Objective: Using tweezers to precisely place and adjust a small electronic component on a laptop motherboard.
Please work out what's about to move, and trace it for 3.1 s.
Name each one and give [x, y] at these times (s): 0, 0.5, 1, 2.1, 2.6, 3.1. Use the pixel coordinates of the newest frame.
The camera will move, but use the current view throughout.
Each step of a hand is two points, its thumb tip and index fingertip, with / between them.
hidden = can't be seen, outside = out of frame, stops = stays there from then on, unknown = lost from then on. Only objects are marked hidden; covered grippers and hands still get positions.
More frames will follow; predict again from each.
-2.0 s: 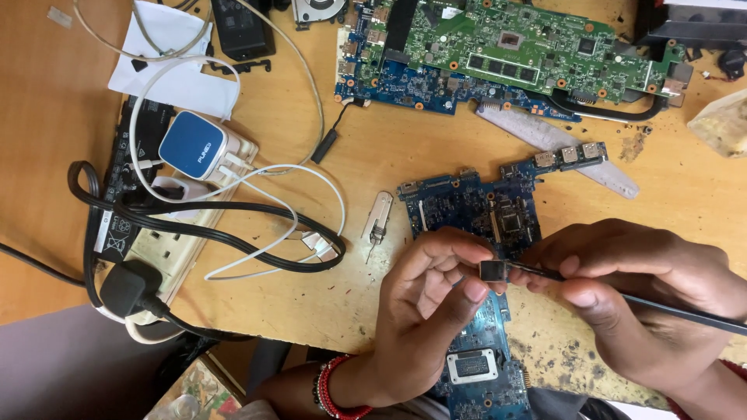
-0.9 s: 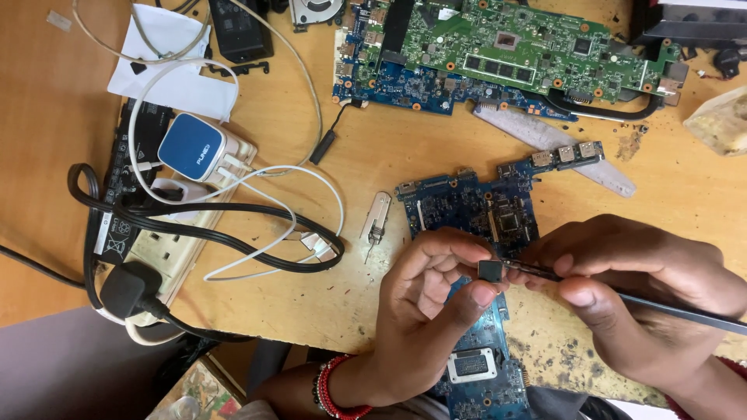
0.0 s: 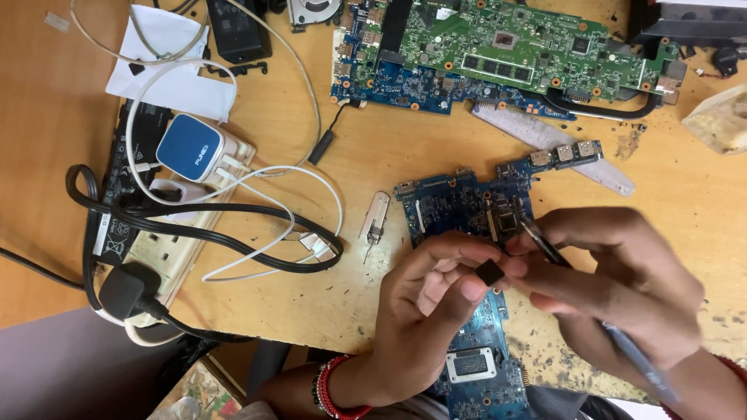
black tweezers: [598, 315] [569, 312] [565, 313] [563, 323] [562, 325] [564, 318]
left hand: [475, 283]/[495, 258] [480, 286]/[502, 261] [495, 292]/[493, 260] [477, 280]/[500, 262] stops
right hand: [510, 284]/[510, 264] [499, 285]/[504, 264] [509, 295]/[510, 262] [496, 298]/[501, 278] [508, 301]/[507, 281] [514, 306]/[508, 276]

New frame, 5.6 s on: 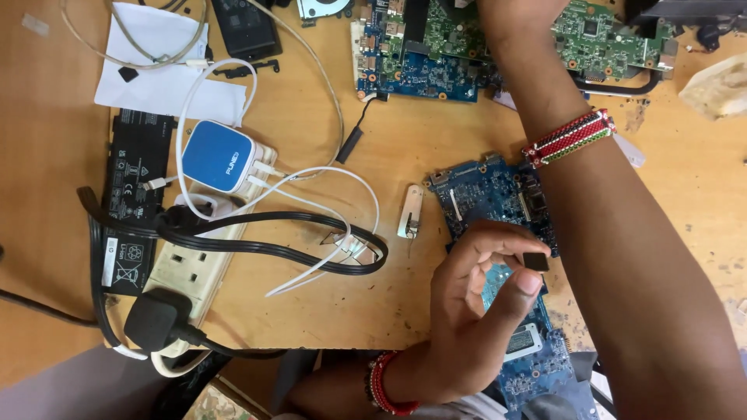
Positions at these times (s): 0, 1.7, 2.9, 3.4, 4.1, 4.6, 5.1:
small black square chip: [535, 261] [539, 275] [564, 282] hidden hidden hidden hidden
black tweezers: hidden hidden [660, 294] [590, 267] [544, 248] [533, 240] [554, 236]
left hand: [529, 274]/[540, 249] [534, 286]/[546, 266] [570, 287]/[565, 273] [529, 299]/[517, 267] [530, 303]/[528, 277] [550, 317]/[553, 300] [551, 312]/[536, 287]
right hand: [607, 45]/[613, 25] [717, 78]/outside [569, 288]/[562, 275] [531, 243]/[534, 235] [510, 235]/[510, 232] [499, 226]/[499, 223] [564, 188]/[559, 178]

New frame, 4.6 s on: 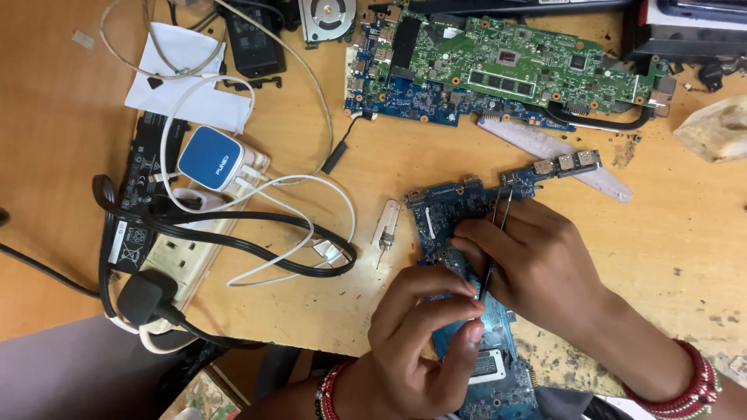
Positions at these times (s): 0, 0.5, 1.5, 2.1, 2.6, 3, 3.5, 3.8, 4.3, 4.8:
black tweezers: [490, 257] [507, 254] [547, 248] [552, 250] [700, 194] [650, 197] [626, 209] [577, 224] [539, 255] [533, 273]
left hand: [470, 324]/[478, 309] [468, 318]/[468, 296] [474, 291]/[463, 258] [478, 292]/[462, 256] [485, 291]/[467, 250] [486, 289]/[470, 250] [486, 291]/[470, 243] [489, 291]/[469, 238] [501, 318]/[484, 250] [465, 304]/[437, 231]
right hand: [459, 240]/[461, 238] [514, 208]/[511, 198] [503, 218]/[495, 182] [517, 205]/[512, 178] [653, 148]/[636, 121] [571, 163]/[585, 150] [555, 169]/[570, 156] [526, 196]/[516, 191] [487, 244]/[487, 222] [478, 271]/[496, 263]

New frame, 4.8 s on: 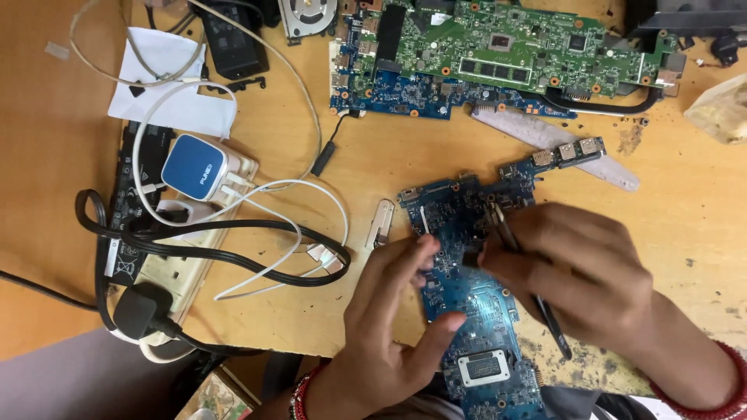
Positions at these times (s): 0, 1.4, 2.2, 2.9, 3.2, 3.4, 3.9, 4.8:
small black square chip: [472, 258] [448, 299] [459, 292] [463, 291] [464, 290] [464, 289] [465, 289] [458, 281]
black tweezers: [529, 280] [513, 326] [589, 304] [598, 316] [599, 320] [596, 321] [598, 333] [587, 277]
left hand: [457, 315]/[426, 239] [452, 307]/[465, 268] [461, 305]/[481, 276] [462, 303]/[480, 271] [460, 301]/[481, 274] [461, 302]/[479, 274] [459, 302]/[477, 274] [449, 287]/[474, 279]
right hand: [471, 279]/[489, 270] [465, 313]/[472, 297] [513, 290]/[519, 262] [520, 291]/[523, 296] [514, 295]/[519, 305] [511, 298]/[515, 303] [507, 296]/[506, 309] [517, 287]/[515, 268]

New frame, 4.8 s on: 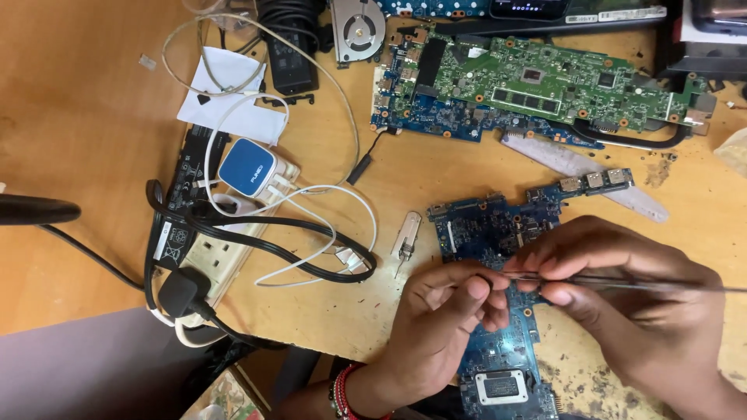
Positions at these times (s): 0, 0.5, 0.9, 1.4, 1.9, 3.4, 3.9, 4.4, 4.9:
black tweezers: [619, 283] [605, 298] [608, 295] [609, 297] [608, 296] [606, 281] [605, 282] [607, 284] [607, 289]
left hand: [479, 288]/[503, 284] [467, 288]/[487, 299] [472, 291]/[492, 293] [471, 290]/[489, 295] [476, 291]/[496, 292] [486, 295]/[507, 294] stops
right hand: [547, 290]/[547, 271] [531, 303]/[541, 295] [537, 303]/[548, 289] [543, 302]/[551, 292] [544, 301]/[548, 289] [546, 289]/[553, 282] [546, 290]/[555, 284] [542, 290]/[551, 284] [537, 285]/[544, 284]

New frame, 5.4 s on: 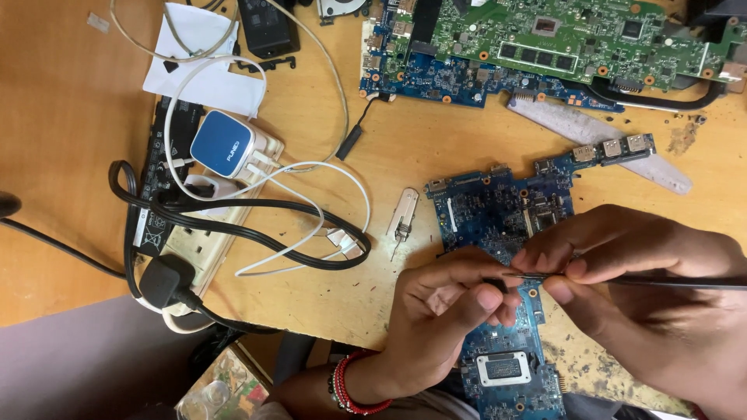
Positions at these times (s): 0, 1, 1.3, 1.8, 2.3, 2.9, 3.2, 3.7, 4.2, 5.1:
black tweezers: [630, 280] [635, 289] [639, 284] [636, 273] [631, 285] [608, 333] [608, 333] [612, 334] [622, 335] [648, 258]
left hand: [493, 294]/[518, 277] [493, 292]/[516, 274] [497, 293]/[522, 277] [508, 296]/[528, 271] [499, 299]/[499, 272] [494, 290]/[499, 266] [493, 295]/[507, 260] [492, 299]/[496, 247] [503, 310]/[499, 268] [505, 303]/[496, 272]
right hand: [555, 282]/[566, 272] [554, 285]/[572, 284] [569, 279]/[578, 271] [538, 265]/[539, 246] [562, 275]/[546, 262] [531, 293]/[513, 269] [511, 305]/[522, 273] [511, 308]/[523, 274] [514, 313]/[515, 274] [584, 258]/[583, 240]

